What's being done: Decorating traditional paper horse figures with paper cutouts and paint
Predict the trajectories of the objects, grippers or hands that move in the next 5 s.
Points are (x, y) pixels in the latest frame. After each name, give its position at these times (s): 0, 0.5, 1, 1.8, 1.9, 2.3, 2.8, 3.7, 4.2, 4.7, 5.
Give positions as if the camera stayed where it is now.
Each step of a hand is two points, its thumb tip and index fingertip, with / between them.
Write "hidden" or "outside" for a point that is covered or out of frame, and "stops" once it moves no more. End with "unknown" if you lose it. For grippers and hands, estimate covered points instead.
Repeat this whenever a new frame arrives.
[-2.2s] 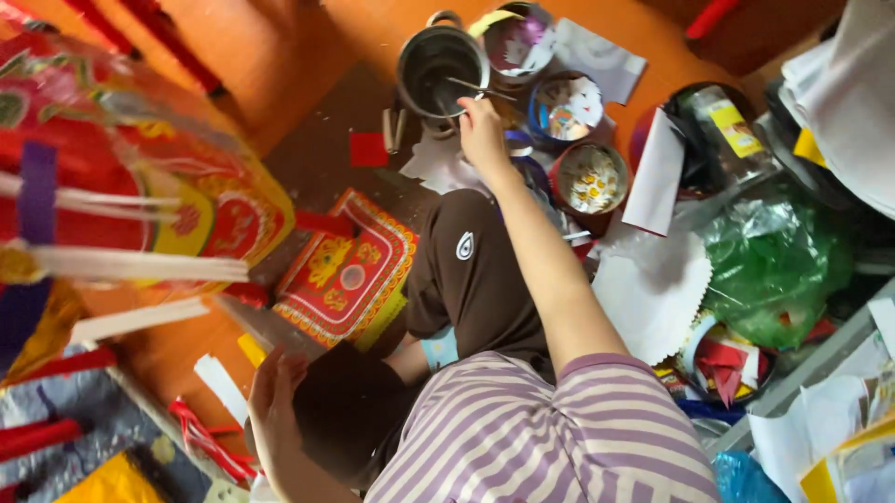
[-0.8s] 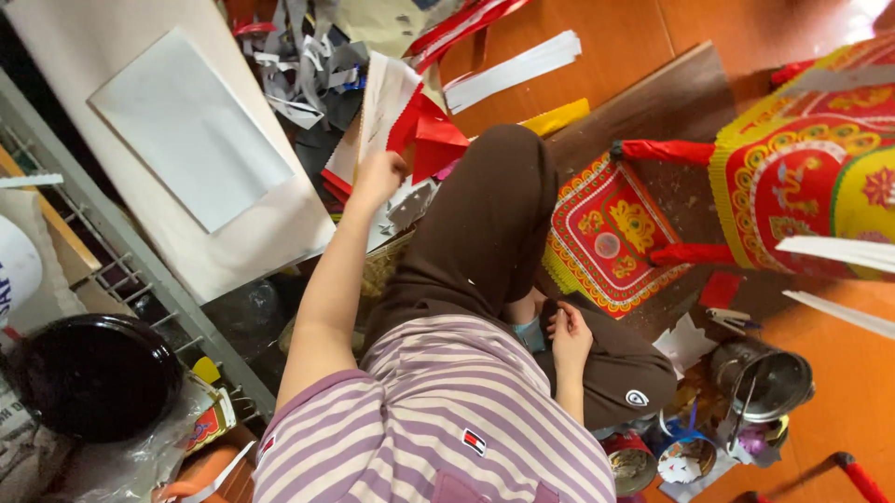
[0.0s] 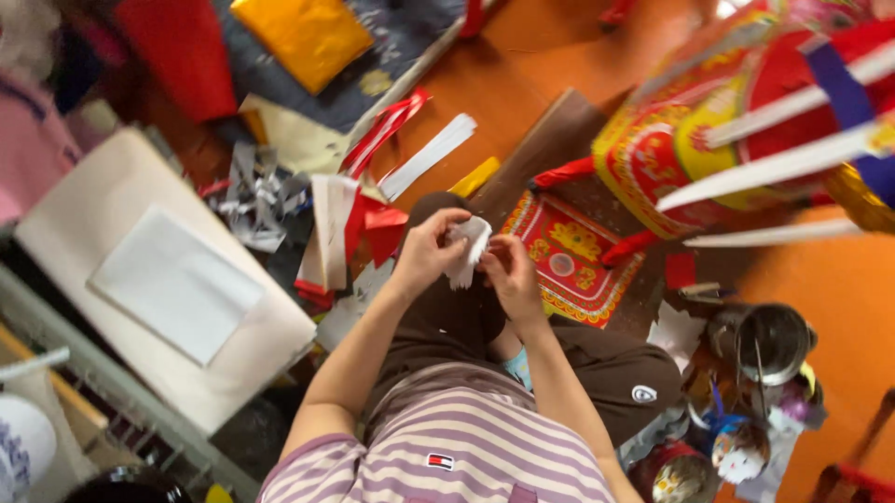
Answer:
white jagged paper cutout: (468, 249) (515, 266) (507, 242) (648, 318) (662, 315) (883, 253) outside outside outside outside outside
stack of white paper cutouts: (468, 251) (506, 267) (619, 289) (674, 296) stops
left hand: (465, 245)/(470, 217) (514, 252)/(514, 246) (517, 245)/(513, 227) (654, 326)/(671, 293) (675, 306)/(686, 294) (870, 270)/outside outside outside outside outside outside
right hand: (483, 254)/(489, 243) (538, 256)/(539, 253) (652, 297)/(656, 287) (681, 335)/(689, 332) (705, 327)/(707, 319) (889, 296)/outside outside outside outside outside outside

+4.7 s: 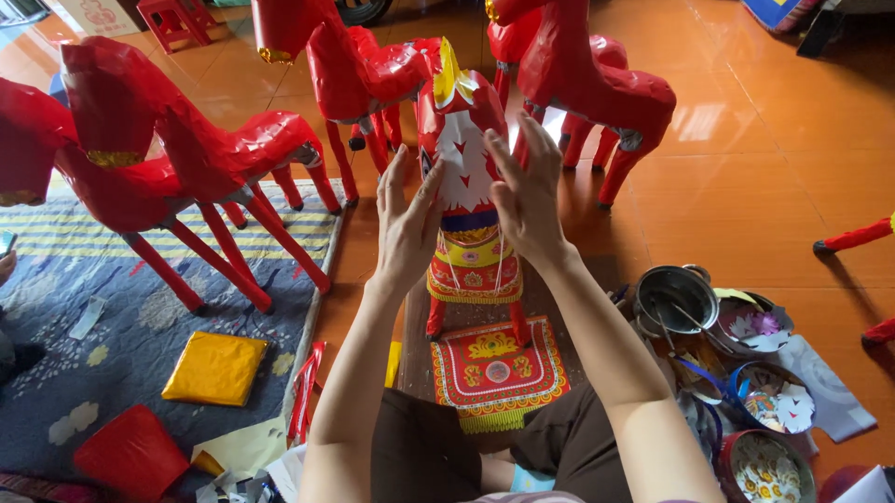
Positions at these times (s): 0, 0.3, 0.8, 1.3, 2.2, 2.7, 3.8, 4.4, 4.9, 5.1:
white jagged paper cutout: (463, 161) (460, 165) (458, 178) stops
blue pen-shaped craft knife: hidden hidden hidden hidden hidden hidden (623, 301) (622, 295) (621, 271) (612, 272)
left hand: (440, 198)/(442, 164) (425, 187)/(436, 153) (419, 228)/(444, 200) (402, 230)/(419, 199) (378, 189)/(394, 154) (390, 362)/(383, 348) (399, 377)/(400, 369) (394, 388)/(396, 380) (416, 286)/(399, 264) (430, 247)/(401, 213)
right hand: (498, 185)/(489, 132) (491, 182)/(482, 134) (504, 230)/(492, 194) (544, 246)/(534, 225) (607, 321)/(597, 318) (688, 371)/(684, 377) (610, 330)/(609, 319) (607, 305)/(610, 297) (613, 267)/(610, 260) (608, 268)/(601, 252)

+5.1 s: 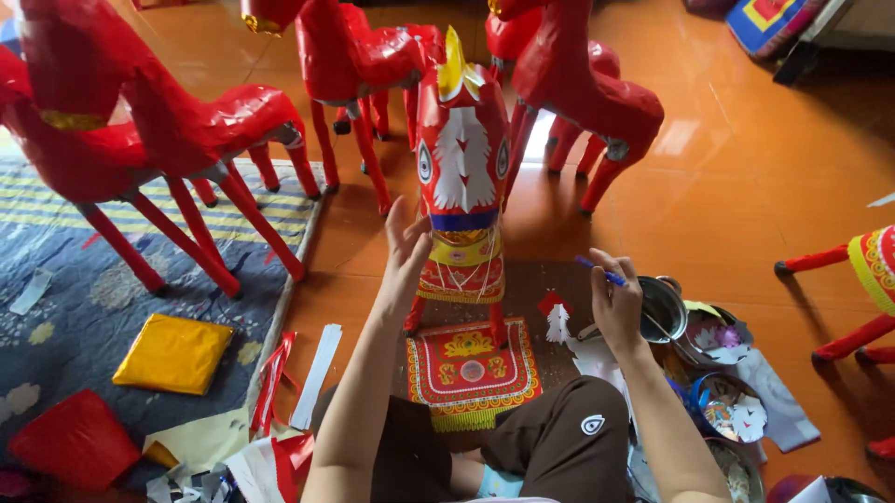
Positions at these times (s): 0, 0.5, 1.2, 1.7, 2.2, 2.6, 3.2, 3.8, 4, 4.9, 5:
blue pen-shaped craft knife: (601, 271) (586, 70) (542, 42) (566, 46) (548, 17) (384, 52) (402, 55) (524, 48) (504, 102) (591, 216) (580, 263)
left hand: (432, 234)/(402, 197) (447, 223)/(429, 183) (448, 216)/(429, 176) (451, 214)/(427, 169) (448, 217)/(420, 172) (447, 216)/(419, 172) (444, 216)/(418, 176) (439, 221)/(417, 180) (438, 221)/(417, 181) (410, 264)/(385, 222) (398, 284)/(373, 249)
right hand: (598, 268)/(592, 252) (567, 64)/(572, 67) (525, 24)/(541, 26) (555, 19)/(566, 28) outside/(538, 0) (379, 76)/(390, 47) (390, 83)/(405, 49) (496, 40)/(507, 79) (490, 102)/(483, 82) (590, 194)/(581, 203) (565, 258)/(567, 273)

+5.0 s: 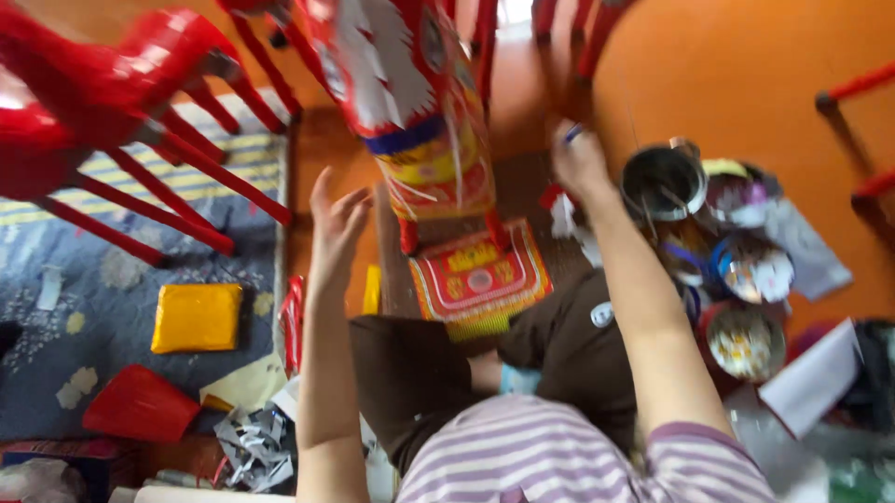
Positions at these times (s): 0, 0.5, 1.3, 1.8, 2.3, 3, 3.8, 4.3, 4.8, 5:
blue pen-shaped craft knife: (572, 136) (561, 252) stops
thin glue brush: hidden (643, 214) (611, 170) (482, 14) outside (611, 36) (642, 208) stops
left hand: (365, 207)/(330, 173) (379, 315)/(372, 307) (267, 200)/(265, 189) outside outside outside (304, 21)/outside (251, 69)/(257, 56) (379, 296)/(377, 286) (387, 299)/(385, 290)
right hand: (554, 134)/(559, 151) (611, 203)/(611, 206) (622, 197)/(616, 193) (554, 52)/(539, 32) outside (653, 80)/(655, 65) (632, 232)/(662, 208) (666, 290)/(683, 279) (670, 365)/(670, 361) (664, 347)/(659, 343)

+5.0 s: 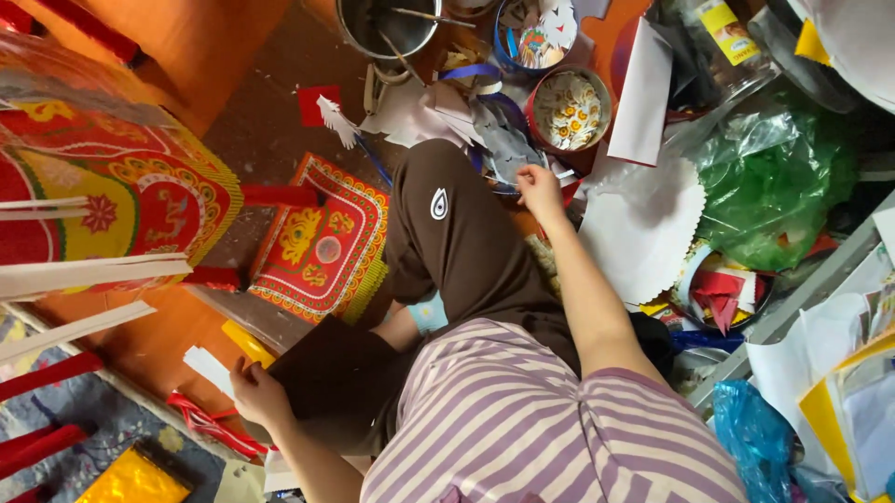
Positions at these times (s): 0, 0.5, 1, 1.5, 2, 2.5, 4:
small red paper piece: (568, 191) (568, 191) (566, 271) outside outside outside (316, 483)
left hand: (253, 367)/(243, 359) (252, 366)/(248, 355) (251, 377)/(248, 369) (313, 404)/(310, 394) (328, 417)/(328, 413) (334, 390)/(335, 385) (322, 369)/(312, 354)
right hand: (521, 178)/(515, 177) (581, 194)/(576, 203) (555, 199)/(557, 203) (353, 421)/(362, 418) (312, 415)/(322, 415) (331, 301)/(338, 305) (339, 313)/(336, 303)

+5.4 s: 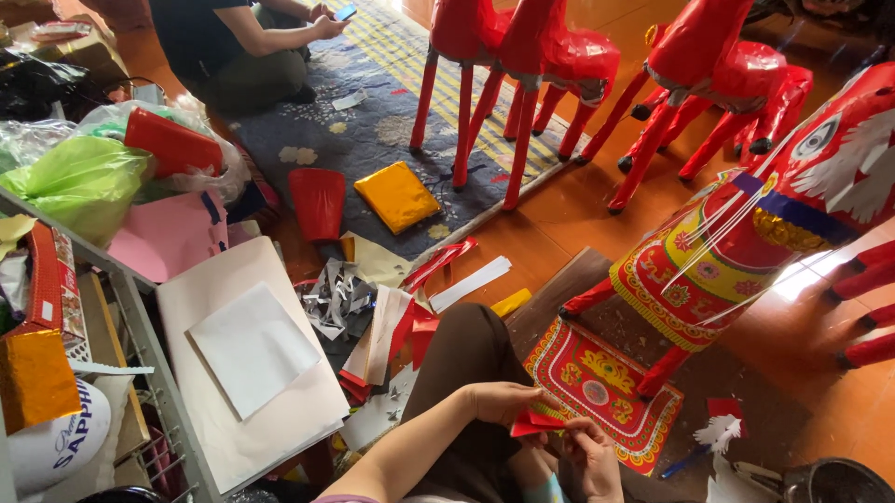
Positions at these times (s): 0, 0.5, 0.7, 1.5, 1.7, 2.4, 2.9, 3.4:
small red paper piece: (537, 423) (527, 436) (530, 439) (537, 449) (540, 450) (547, 454) (542, 439) (547, 441)
left hand: (543, 395)/(558, 415) (550, 428)/(547, 442) (549, 431)/(547, 444) (562, 429)/(552, 453) (563, 432)/(557, 448) (574, 439)/(566, 453) (564, 419)/(566, 434) (562, 425)/(557, 428)
right hand: (570, 428)/(568, 425) (573, 421)/(567, 411) (563, 419)/(561, 421) (571, 420)/(574, 422) (575, 420)/(578, 422) (586, 430)/(588, 436) (582, 421)/(580, 420) (571, 415)/(568, 427)

